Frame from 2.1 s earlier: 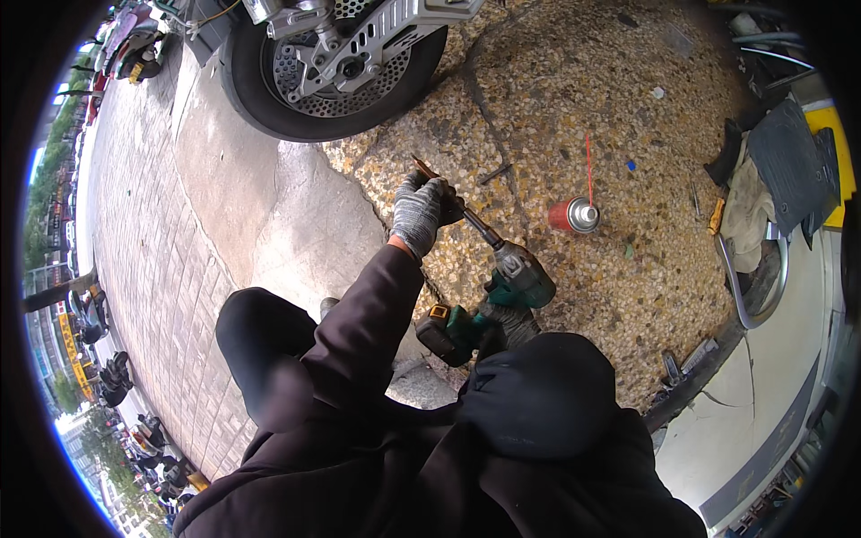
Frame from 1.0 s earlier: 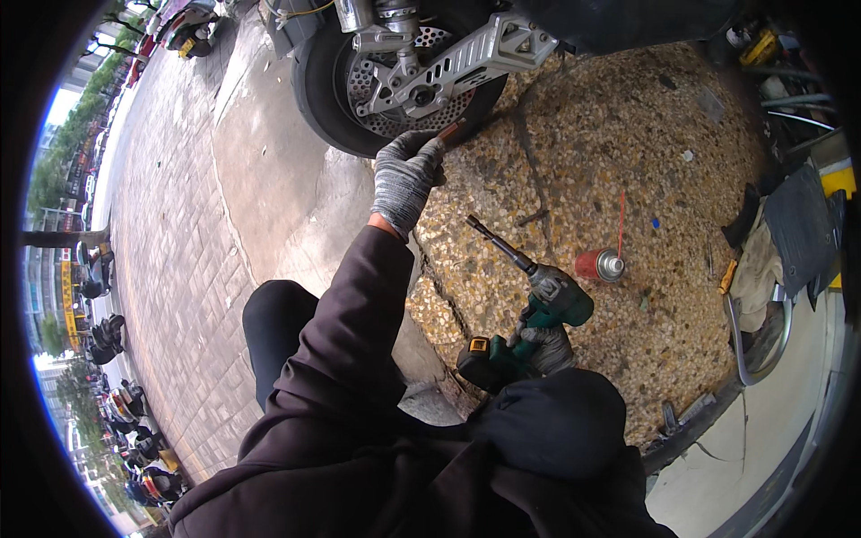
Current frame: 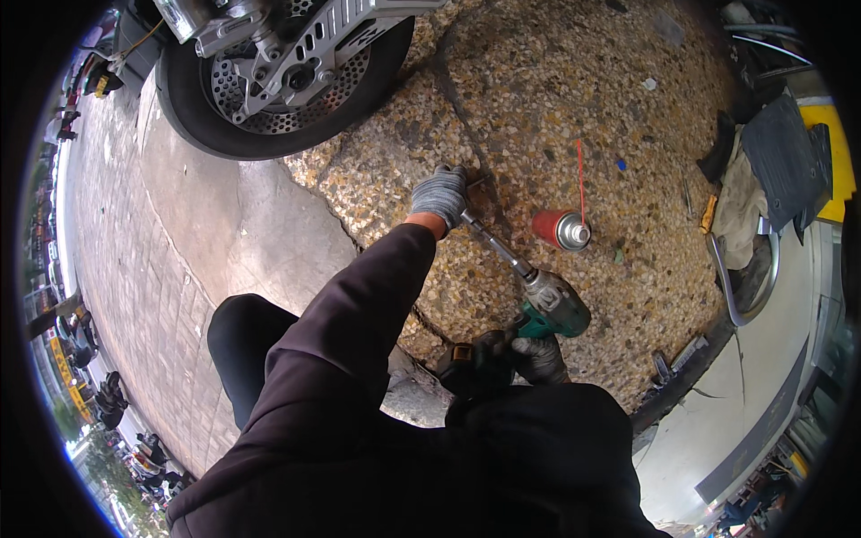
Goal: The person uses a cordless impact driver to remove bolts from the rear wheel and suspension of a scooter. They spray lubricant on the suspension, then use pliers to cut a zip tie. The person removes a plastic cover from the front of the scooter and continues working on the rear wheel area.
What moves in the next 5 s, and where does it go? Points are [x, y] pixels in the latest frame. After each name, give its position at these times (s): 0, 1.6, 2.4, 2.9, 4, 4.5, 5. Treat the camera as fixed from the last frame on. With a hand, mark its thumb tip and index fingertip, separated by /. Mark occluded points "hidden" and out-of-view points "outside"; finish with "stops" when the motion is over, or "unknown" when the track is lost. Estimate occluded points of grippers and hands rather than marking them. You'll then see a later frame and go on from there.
teal cordless impact driver: [552, 309] [482, 289] [497, 305] [494, 309] [499, 309] [495, 311] [491, 301]
copper-colored socket: [476, 183] hidden hidden hidden hidden [484, 204] [484, 204]
black deep socket: [478, 227] [424, 223] [445, 215] [454, 215] hidden [419, 259] [419, 259]
dark steel deep socket: hidden hidden hidden hidden [464, 224] [453, 238] [441, 252]
left hand: [459, 194]/[458, 180] [433, 227]/[434, 227] [439, 225]/[438, 217] [436, 214]/[438, 209] [443, 206]/[434, 199] [463, 214]/[464, 212] [421, 228]/[422, 237]
right hand: [518, 346]/[517, 321] [487, 284]/[497, 267] [484, 251]/[495, 245] [482, 256]/[490, 248] [477, 256]/[487, 248] [480, 257]/[488, 243] [474, 335]/[480, 315]

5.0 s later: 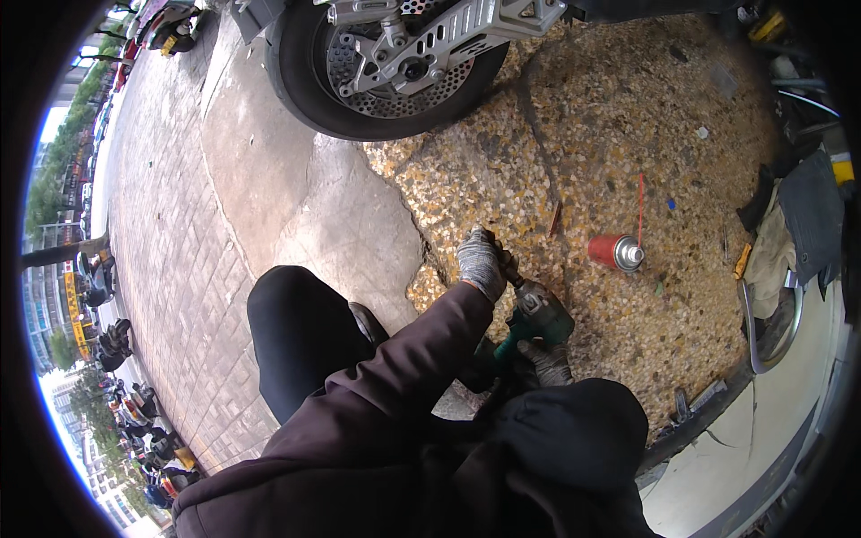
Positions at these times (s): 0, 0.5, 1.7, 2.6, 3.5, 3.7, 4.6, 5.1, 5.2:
teal cordless impact driver: [540, 313] [600, 213] [520, 159] [511, 166] [620, 319] [622, 348] [633, 350] stops
dark steel deep socket: [503, 258] [507, 133] hidden [454, 93] [551, 225] [561, 263] [628, 278] [635, 285] [635, 285]
thin metal hex bit: hidden [434, 104] [396, 61] hidden [503, 166] [533, 205] hidden hidden hidden
left hand: [488, 232]/[489, 241] [451, 96]/[474, 106] [432, 51]/[436, 56] [402, 51]/[416, 56] [516, 169]/[535, 181] [545, 209]/[559, 221] [581, 311]/[571, 312] [579, 326]/[572, 318] [560, 304]/[552, 304]
right hand: [519, 343]/[526, 326] [552, 243]/[552, 217] [469, 187]/[472, 145] [466, 197]/[459, 154] [578, 341]/[582, 299] [592, 362]/[593, 328] [611, 358]/[612, 355] [667, 332]/[664, 331] [679, 331]/[677, 332]

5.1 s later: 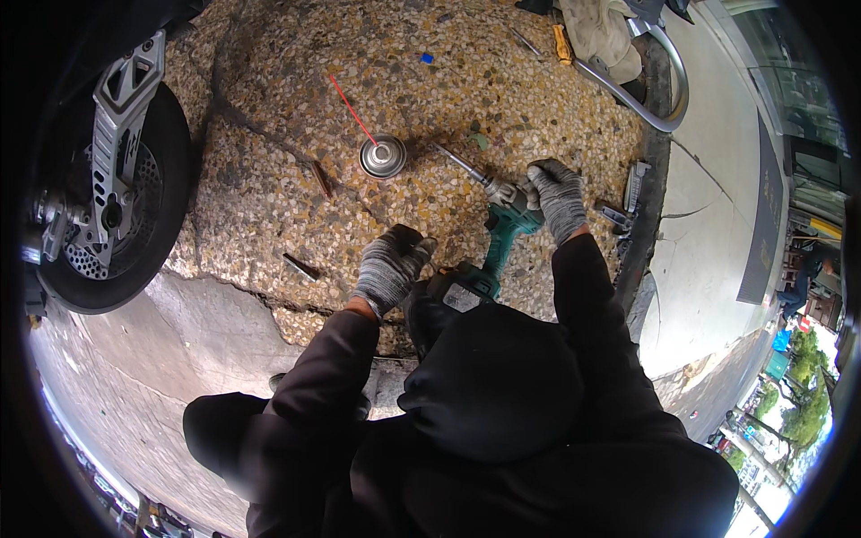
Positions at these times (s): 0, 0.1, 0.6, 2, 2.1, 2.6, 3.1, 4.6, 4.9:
teal cordless impact driver: [513, 211] [513, 211] [516, 206] [512, 236] [493, 234] [387, 258] [397, 263] hidden hidden
dark steel deep socket: [455, 159] [455, 159] [455, 158] [442, 232] [411, 248] hidden hidden hidden hidden
left hand: [425, 246]/[416, 243] [392, 243]/[388, 247] [296, 266]/[276, 277] [343, 232]/[335, 231] [374, 232]/[376, 233] [379, 295]/[369, 277] [386, 302]/[376, 279] unknown
right hand: [529, 172]/[526, 172] [548, 156]/[548, 158] [531, 217]/[538, 224] [509, 277]/[505, 257] [497, 278]/[491, 256] [427, 287]/[409, 260] [426, 158]/[440, 96] unknown

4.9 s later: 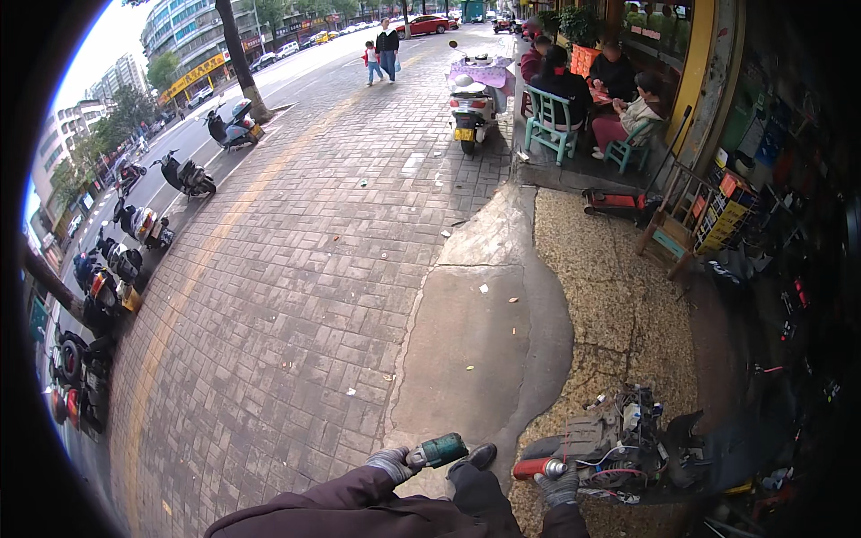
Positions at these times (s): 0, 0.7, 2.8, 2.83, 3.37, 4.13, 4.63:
teal cordless impact driver: [440, 451] [489, 322] [624, 354] [623, 357] [613, 381] [620, 376] [619, 378]
red spray can with straw: [538, 469] [594, 364] [596, 330] [595, 334] [591, 375] [592, 402] [592, 402]
left hand: [406, 449]/[414, 447] [471, 320]/[473, 318] [636, 356]/[634, 367] [635, 358]/[632, 369] [623, 384]/[618, 394] [630, 386]/[628, 390] [629, 388]/[626, 392]
right hand: [570, 459]/[559, 457] [608, 365]/[601, 366] [598, 330]/[579, 329] [597, 335]/[578, 335] [587, 383]/[573, 385] [591, 410]/[577, 416] [589, 410]/[578, 416]

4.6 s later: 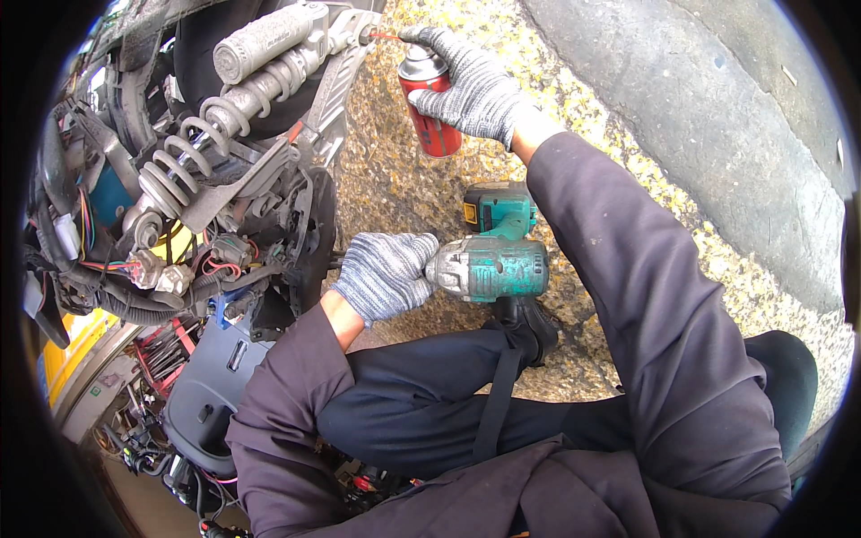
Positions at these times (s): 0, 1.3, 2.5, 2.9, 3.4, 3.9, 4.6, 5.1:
teal cordless impact driver: [494, 266] [498, 256] [571, 218] [569, 169] [664, 146] [647, 156] [631, 148] [630, 122]
red spray can with straw: [429, 104] [503, 66] [724, 105] stops
dark steel deep socket: hidden hidden hidden hidden [460, 84] [496, 110] [494, 111] [510, 67]
left hand: [432, 276]/[428, 256] [438, 268]/[426, 246] [489, 220]/[491, 190] [473, 210]/[461, 172] [413, 136]/[389, 93] [424, 144]/[409, 121] [410, 154]/[410, 121] [382, 118]/[411, 79]
right hand: [421, 94]/[406, 40] [495, 59]/[503, 0] [744, 122]/[747, 95] [580, 190]/[579, 153] [579, 189]/[593, 132] [588, 198]/[585, 142] [586, 186]/[578, 138] [586, 172]/[584, 132]

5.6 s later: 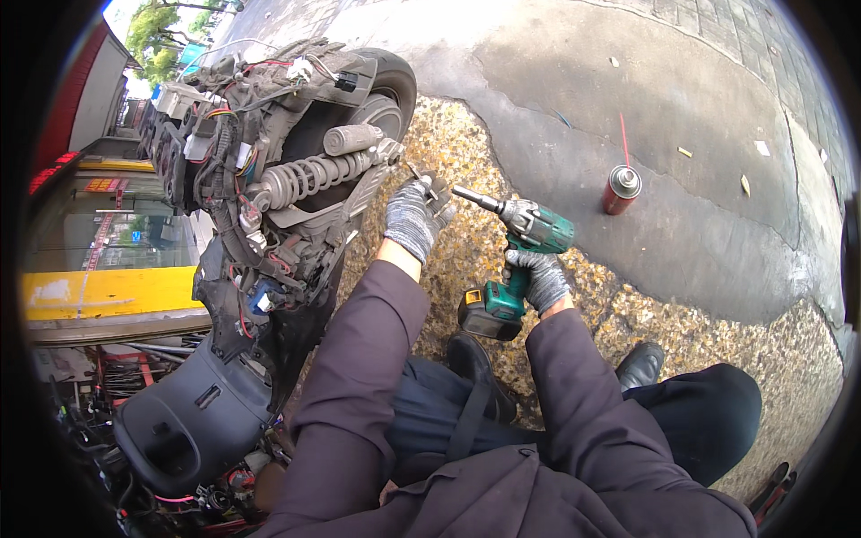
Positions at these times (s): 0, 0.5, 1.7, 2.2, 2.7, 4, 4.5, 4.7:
teal cordless impact driver: [537, 227] [523, 233] [482, 223] [470, 218] [467, 223] [468, 222] [469, 222] [475, 227]
dark steel deep socket: [471, 196] [450, 200] [424, 188] [415, 184] [414, 186] [415, 185] [416, 186] [422, 190]
thin metal hex bit: [421, 180] [410, 180] [398, 177] [392, 172] [393, 173] [399, 175] [401, 176] [406, 180]
left hand: [421, 179]/[428, 178] [417, 179]/[429, 177] [407, 178]/[417, 179] [399, 174]/[408, 174] [399, 175]/[407, 175] [388, 171]/[402, 169] [391, 169]/[403, 171] [396, 173]/[407, 174]
right hand: [507, 254]/[512, 242] [494, 260]/[498, 250] [456, 233]/[458, 237] [444, 225]/[444, 230] [437, 233]/[439, 233] [435, 242]/[438, 238] [438, 245]/[442, 241] [445, 249]/[447, 245]

